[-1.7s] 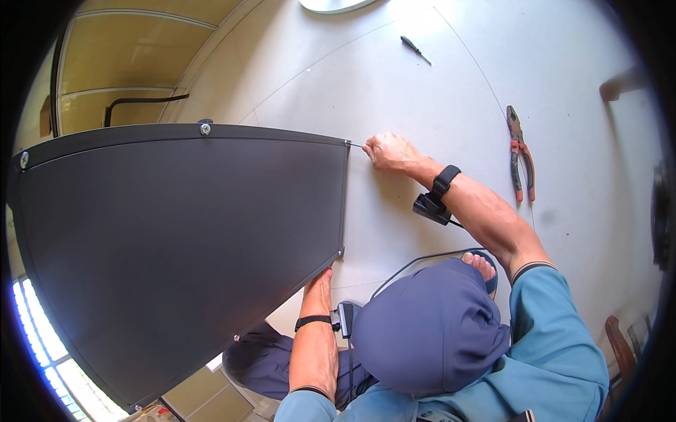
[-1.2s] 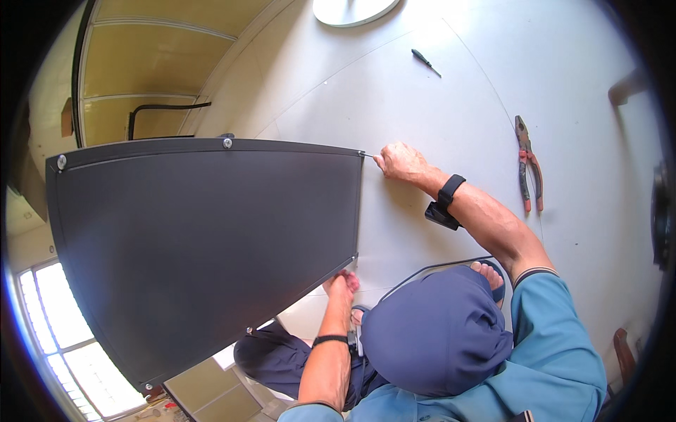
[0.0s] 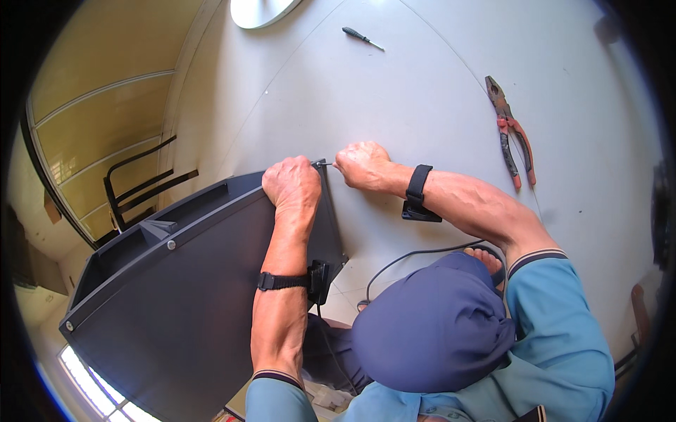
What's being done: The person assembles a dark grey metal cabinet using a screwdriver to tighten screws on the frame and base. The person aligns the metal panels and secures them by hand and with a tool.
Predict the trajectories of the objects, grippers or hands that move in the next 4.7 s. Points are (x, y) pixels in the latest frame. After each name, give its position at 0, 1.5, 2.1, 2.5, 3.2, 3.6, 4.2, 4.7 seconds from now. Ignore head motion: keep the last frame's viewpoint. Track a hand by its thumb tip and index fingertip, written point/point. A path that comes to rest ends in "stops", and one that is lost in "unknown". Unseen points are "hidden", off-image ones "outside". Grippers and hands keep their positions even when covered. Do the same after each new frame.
dark grey metal cabinet: (190, 295) (202, 260) (159, 235) (164, 244) (196, 149) (176, 195) (173, 192) (170, 182)
long-shafted screwdriver: (338, 165) (369, 153) (381, 114) (384, 75) (307, 186) (187, 271) (107, 131) (146, 81)
left hand: (302, 168)/(299, 173) outside/(161, 395) (165, 379)/(122, 368) (95, 358)/(66, 331) (134, 322)/(117, 302) (149, 344)/(129, 327) (151, 382)/(136, 357) (163, 359)/(131, 355)
right hand: (345, 170)/(350, 170) (369, 154)/(389, 160) (381, 115)/(405, 126) (388, 75)/(419, 102) (301, 203)/(363, 212) (191, 283)/(193, 261) (109, 144)/(125, 114) (143, 100)/(184, 73)

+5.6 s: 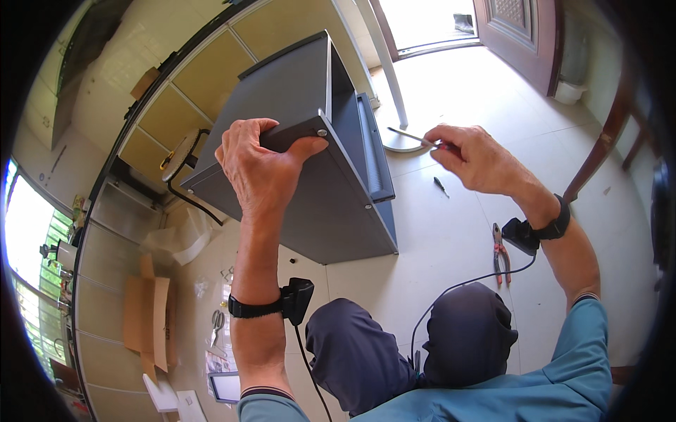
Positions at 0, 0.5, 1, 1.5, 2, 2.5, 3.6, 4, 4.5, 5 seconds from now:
dark grey metal cabinet: (306, 169) (317, 165) (336, 163) (342, 165) (338, 166) (342, 165) (348, 165) (351, 165) (358, 159) (354, 163)
long-shafted screwdriver: (423, 140) (432, 142) (456, 122) (452, 114) (439, 112) (448, 109) (443, 111) (449, 108) (450, 112) (452, 114)
left hand: (317, 142)/(274, 128) (362, 141)/(317, 131) (384, 101)/(356, 90) (385, 133)/(383, 74) (385, 128)/(391, 74) (378, 121)/(393, 63) (386, 113)/(398, 67) (380, 113)/(398, 59) (380, 110)/(400, 58) (383, 119)/(396, 61)
right hand: (433, 148)/(432, 146) (436, 153)/(431, 151) (464, 134)/(452, 119) (474, 135)/(458, 113) (471, 137)/(448, 109) (467, 131)/(465, 136) (447, 122)/(444, 129) (472, 135)/(466, 130) (455, 112)/(464, 148) (450, 132)/(458, 131)

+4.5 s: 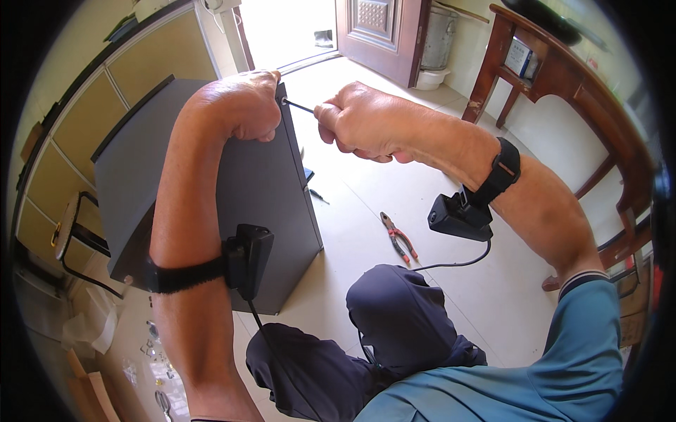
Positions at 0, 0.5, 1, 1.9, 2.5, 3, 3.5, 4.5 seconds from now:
dark grey metal cabinet: (232, 185) (229, 190) (226, 197) (227, 193) (227, 194) (225, 202) (239, 204) (245, 203)
long-shafted screwdriver: (316, 113) (318, 115) (322, 114) (310, 110) (317, 115) (328, 142) (325, 208) (319, 203)
left hand: (246, 128)/(262, 74) (250, 136)/(258, 77) (245, 140)/(256, 80) (245, 140)/(256, 79) (243, 145)/(258, 81) (245, 131)/(249, 78) (242, 132)/(258, 93) (264, 142)/(256, 73)
right hand: (321, 112)/(335, 143) (319, 132)/(326, 130) (332, 125)/(305, 95) (349, 124)/(313, 97) (326, 126)/(304, 110) (340, 158)/(319, 140) (337, 218)/(324, 206) (336, 217)/(322, 204)

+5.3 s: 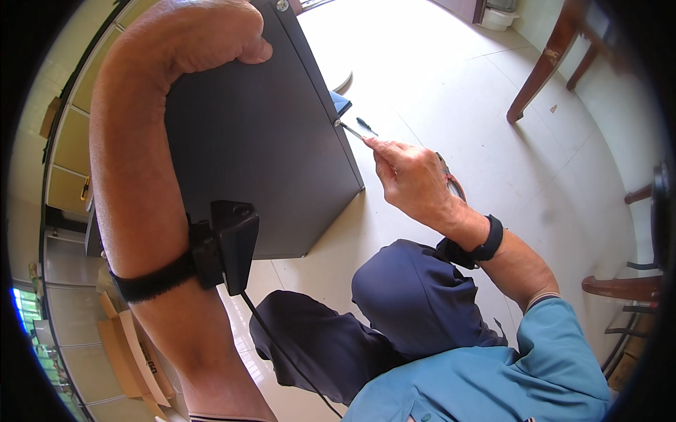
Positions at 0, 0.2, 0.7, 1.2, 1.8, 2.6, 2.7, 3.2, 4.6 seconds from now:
dark grey metal cabinet: (245, 137) (246, 136) (246, 134) (239, 129) (183, 161) (192, 158) (193, 158) (179, 173) (150, 156)
long-shafted screwdriver: (365, 140) (366, 139) (363, 140) (363, 140) (367, 142) (359, 136) (359, 137) (357, 134) (341, 133)
left hand: (273, 55)/outside (274, 58)/outside (284, 55)/(283, 7) (269, 39)/outside (253, 81)/(247, 39) (239, 85)/(237, 56) (239, 85)/(237, 56) (236, 74)/(237, 52) outside
right hand: (381, 157)/(369, 141) (381, 157)/(369, 141) (385, 157)/(364, 137) (381, 152)/(368, 133) (370, 141)/(357, 160) (365, 137)/(356, 156) (364, 135)/(354, 155) (359, 150)/(355, 136) (344, 136)/(346, 152)

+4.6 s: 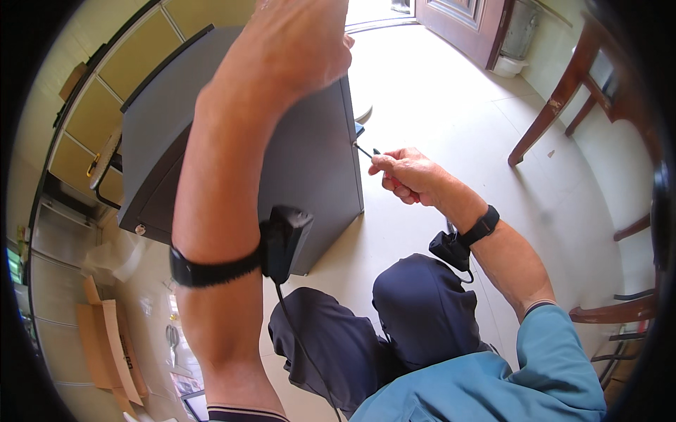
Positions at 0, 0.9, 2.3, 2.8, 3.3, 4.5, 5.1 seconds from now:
dark grey metal cabinet: (264, 153) (264, 153) (264, 153) (264, 143) (261, 145) (247, 148) (253, 168)
long-shafted screwdriver: (373, 158) (359, 162) (377, 162) (369, 158) (367, 156) (365, 154) (365, 172)
left hand: (351, 17)/(341, 17) (429, 251)/(447, 250) (369, 57)/(365, 47) (327, 30)/(298, 44) (315, 22)/(294, 31) (305, 27)/(296, 37) (275, 41)/(256, 49)
right hand: (376, 161)/(375, 175) (361, 166)/(362, 185) (396, 178)/(382, 156) (391, 176)/(372, 154) (375, 163)/(364, 152) (365, 159)/(380, 179) (362, 177)/(379, 194)

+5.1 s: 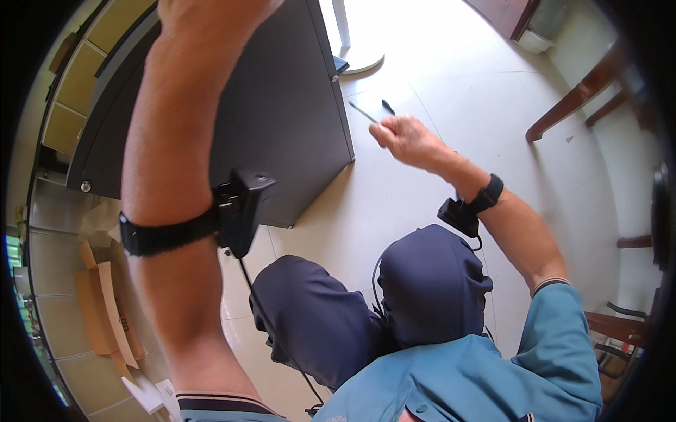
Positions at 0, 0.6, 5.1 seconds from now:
long-shafted screwdriver: (375, 121) (372, 172) (363, 166)
left hand: outside (172, 1)/outside unknown
right hand: (371, 126)/(389, 148) (374, 176)/(379, 180) (361, 165)/(370, 180)

